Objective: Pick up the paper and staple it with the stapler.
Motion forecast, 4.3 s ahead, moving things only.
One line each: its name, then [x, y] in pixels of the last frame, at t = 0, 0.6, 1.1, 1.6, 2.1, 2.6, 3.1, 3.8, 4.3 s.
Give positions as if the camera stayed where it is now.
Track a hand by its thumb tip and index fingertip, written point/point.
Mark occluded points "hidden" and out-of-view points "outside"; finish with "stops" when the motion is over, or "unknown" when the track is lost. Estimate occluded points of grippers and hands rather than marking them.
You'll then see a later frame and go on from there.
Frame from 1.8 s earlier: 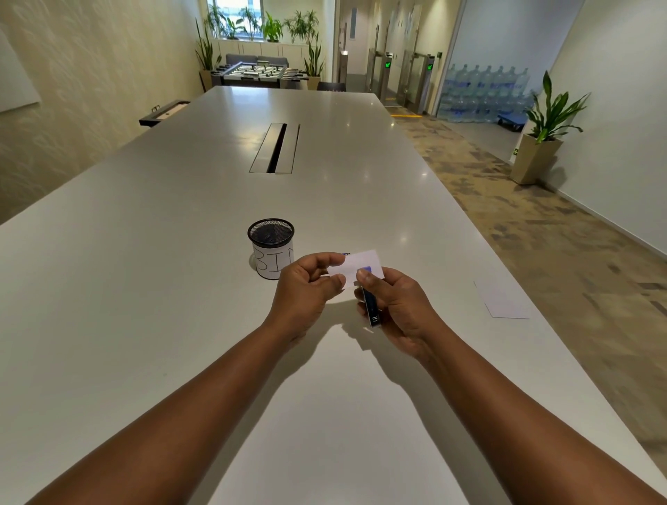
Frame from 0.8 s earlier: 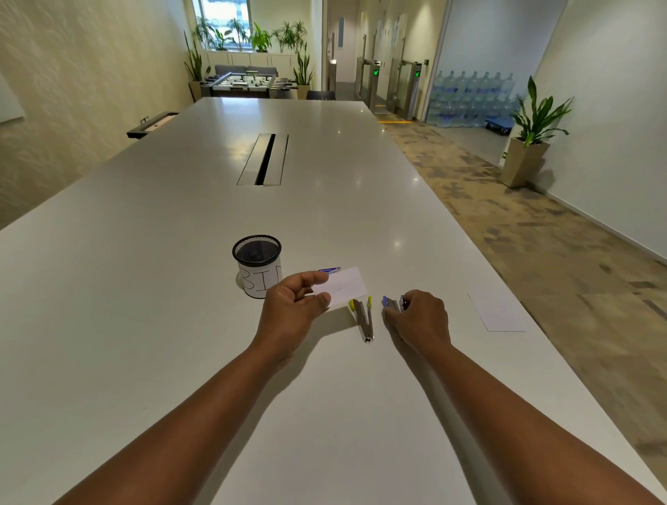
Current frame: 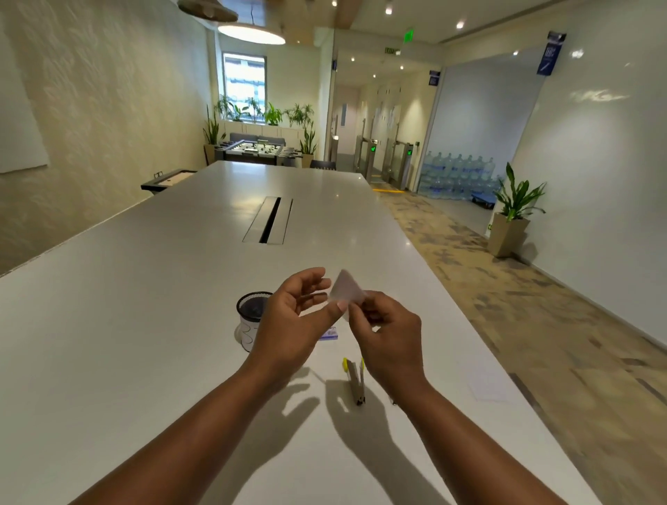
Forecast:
small white paper: [346, 291] [340, 290] [338, 307] [339, 335] [340, 336] [351, 336] [353, 337] [342, 344] [339, 348]
left hand: [343, 302]/[323, 270] [328, 299]/[323, 282] [344, 322]/[336, 297] [336, 327]/[335, 323] [326, 331]/[332, 308] [345, 337]/[343, 328] [349, 339]/[344, 331] [339, 334]/[337, 334] [338, 339]/[333, 338]
right hand: [354, 306]/[347, 302] [361, 294]/[369, 281] [363, 313]/[357, 300] [360, 335]/[353, 327] [362, 338]/[357, 330] [363, 337]/[357, 331] [364, 339]/[359, 333] [357, 341]/[352, 334] [353, 346]/[349, 340]

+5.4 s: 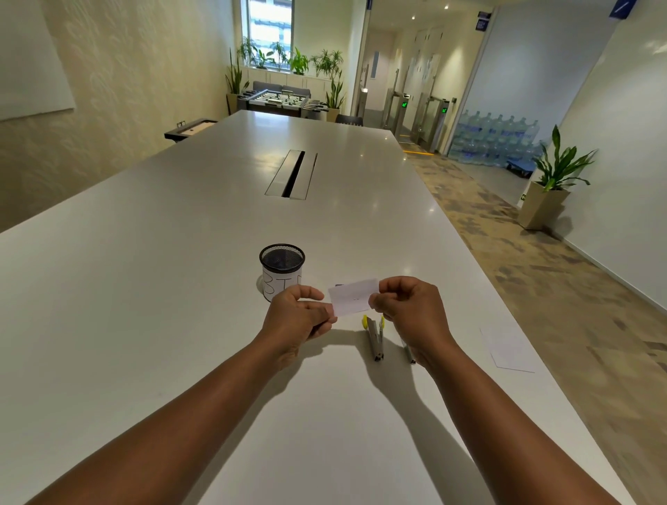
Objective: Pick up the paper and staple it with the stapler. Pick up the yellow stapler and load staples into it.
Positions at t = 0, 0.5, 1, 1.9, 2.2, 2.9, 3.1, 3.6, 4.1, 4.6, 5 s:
small white paper: [353, 297] [321, 258] [282, 257] [286, 263] stops
yellow stapler: [374, 337] [374, 337] [374, 337] [374, 337] [372, 331] [374, 328] [377, 328] [376, 322] [376, 323] [376, 317] [372, 315]
left hand: [328, 311]/[319, 299] [254, 318]/[268, 319] [245, 309]/[256, 307] [255, 316]/[265, 318] [301, 327]/[314, 327] [357, 328]/[358, 310] [358, 324]/[362, 308] [358, 317]/[361, 331] [360, 313]/[357, 331] [359, 314]/[365, 322] [351, 318]/[364, 311]
right hand: [373, 303]/[375, 294] [344, 255]/[329, 251] [302, 253]/[290, 253] [366, 294]/[360, 287] [369, 322]/[378, 324] [377, 343]/[373, 341] [375, 343]/[373, 339] [367, 324]/[366, 334] [374, 318]/[370, 340] [377, 322]/[368, 331] [369, 329]/[362, 325]

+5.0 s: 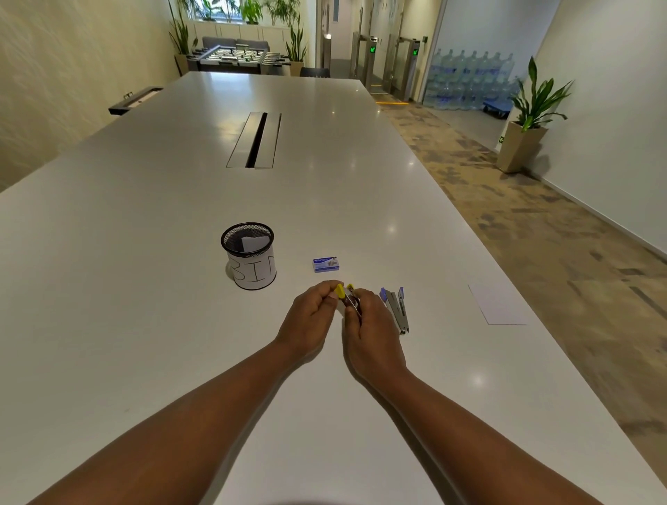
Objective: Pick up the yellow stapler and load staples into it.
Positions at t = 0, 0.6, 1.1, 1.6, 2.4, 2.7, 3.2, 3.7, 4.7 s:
blue stapler: [397, 309] [397, 309] [388, 301] [401, 292] [415, 301] [417, 304] [410, 297] [401, 295] [398, 300]
yellow stapler: [349, 300] [349, 310] [353, 319] [373, 325] stops
left hand: [333, 295]/[346, 285] [334, 297]/[338, 290] [332, 294]/[335, 288] [348, 285]/[354, 276] [396, 280]/[406, 286] [389, 279]/[401, 285] [384, 277]/[398, 275] [391, 258]/[404, 265] [394, 276]/[399, 276]
right hand: [352, 305]/[345, 302] [355, 318]/[358, 325] [377, 307]/[384, 296] [403, 302]/[403, 300] [414, 284]/[404, 302] [423, 280]/[414, 299] [410, 297]/[405, 298] [404, 293]/[393, 275] [399, 300]/[389, 281]

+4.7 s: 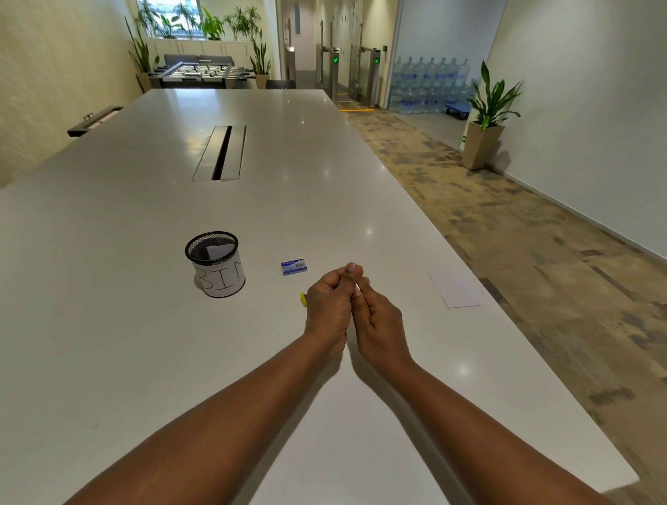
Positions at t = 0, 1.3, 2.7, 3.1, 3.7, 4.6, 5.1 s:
yellow stapler: [304, 300] [304, 300] [297, 315] [296, 323] [312, 337] [314, 342] [317, 345]
left hand: [354, 269]/[359, 269] [278, 306]/[286, 294] [290, 297]/[304, 300] [280, 291]/[288, 288] [286, 299]/[295, 293] [294, 300]/[303, 300] [302, 300]/[301, 298]
right hand: [359, 291]/[350, 275] [350, 298]/[369, 275] [319, 295]/[316, 313] [318, 323]/[320, 329] [311, 320]/[311, 309] [303, 331]/[307, 316] [304, 330]/[301, 302]

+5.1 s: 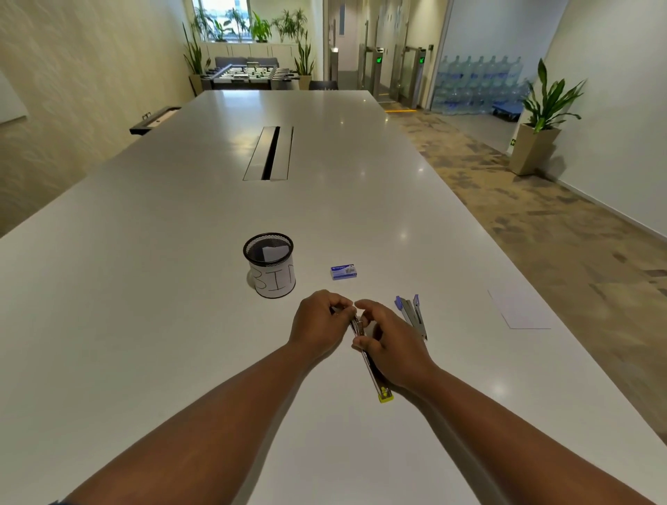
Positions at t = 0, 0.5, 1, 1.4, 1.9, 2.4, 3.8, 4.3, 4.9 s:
left hand: [353, 307]/[352, 305] [349, 302]/[349, 299] [349, 275]/[339, 257] [352, 277]/[351, 265] [348, 276]/[350, 266] [349, 276]/[350, 267] [350, 273]/[350, 263] [350, 274]/[348, 263] [340, 285]/[350, 276]
right hand: [356, 340]/[354, 311] [352, 327]/[353, 307] [365, 273]/[364, 257] [354, 281]/[353, 267] [361, 279]/[358, 270] [367, 268]/[369, 274] [359, 270]/[362, 268] [360, 271]/[361, 272] [353, 288]/[357, 294]

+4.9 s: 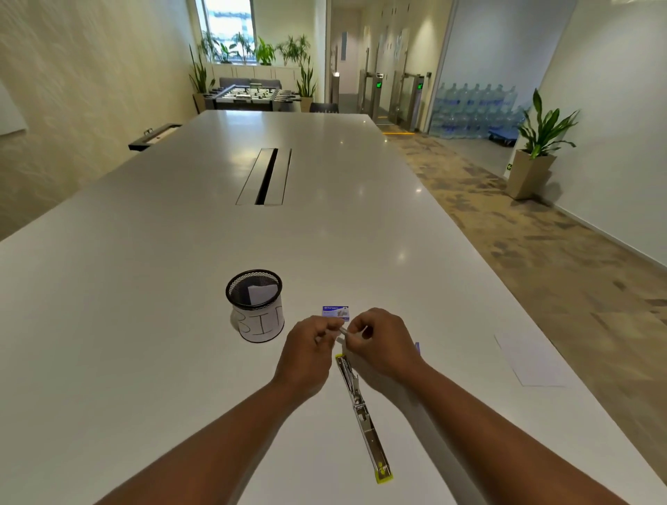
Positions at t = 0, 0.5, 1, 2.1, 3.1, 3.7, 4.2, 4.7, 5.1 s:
yellow stapler: [361, 411] [361, 411] [362, 425] [364, 426] [362, 424] [360, 417] [358, 410] [361, 397] [365, 391]
strip of staples: [344, 331] [354, 357] hidden hidden hidden hidden hidden hidden hidden
left hand: [333, 330]/[344, 321] [334, 343]/[339, 345] [346, 358]/[349, 366] [344, 368]/[347, 376] [343, 367]/[345, 356] [337, 357]/[340, 356] [333, 357]/[340, 353] [340, 352]/[334, 339] [354, 362]/[354, 356]
right hand: [348, 335]/[351, 342] [361, 357]/[356, 353] [348, 389]/[360, 390] [349, 389]/[361, 389] [348, 389]/[361, 388] [348, 386]/[346, 383] [343, 389]/[358, 378] [359, 391]/[374, 405] [356, 383]/[369, 389]

